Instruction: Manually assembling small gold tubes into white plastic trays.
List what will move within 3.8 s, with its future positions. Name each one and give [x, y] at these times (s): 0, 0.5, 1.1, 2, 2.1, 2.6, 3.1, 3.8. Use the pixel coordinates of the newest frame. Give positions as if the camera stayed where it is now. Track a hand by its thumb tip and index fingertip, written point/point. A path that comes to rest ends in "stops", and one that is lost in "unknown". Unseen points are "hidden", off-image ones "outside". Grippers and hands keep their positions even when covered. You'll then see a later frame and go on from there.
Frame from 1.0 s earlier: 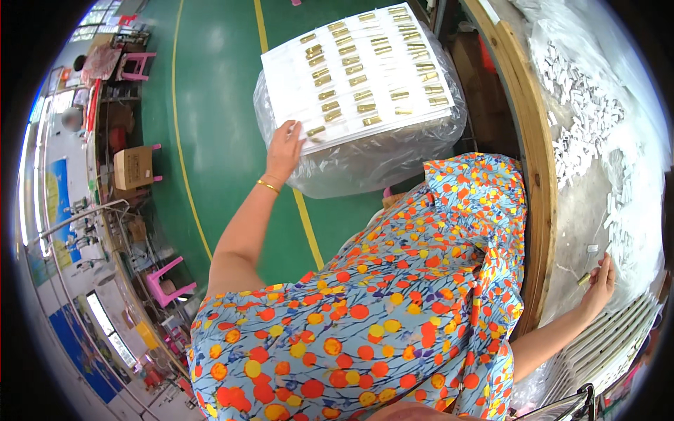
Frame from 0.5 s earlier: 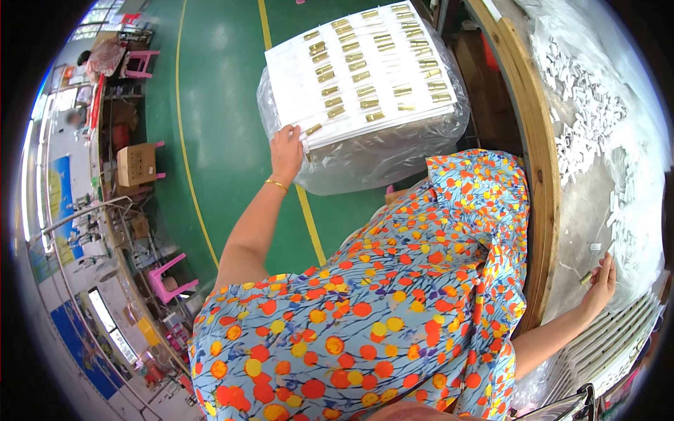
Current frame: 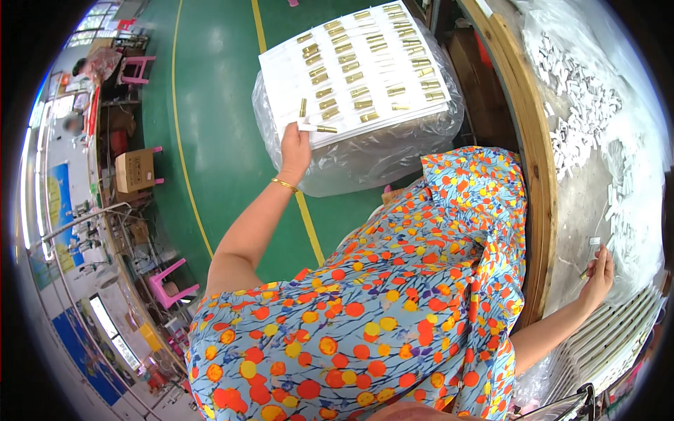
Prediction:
white tube with gold cap: [302, 113] [309, 126] [300, 140] [303, 135] [300, 135] [302, 139] [330, 129] [329, 127]
left hand: [305, 129]/[305, 127] [312, 135]/[313, 148] [290, 143]/[290, 136] [292, 140]/[288, 136] [293, 142]/[289, 137] [293, 142]/[290, 138] [320, 132]/[320, 125] [318, 135]/[316, 126]

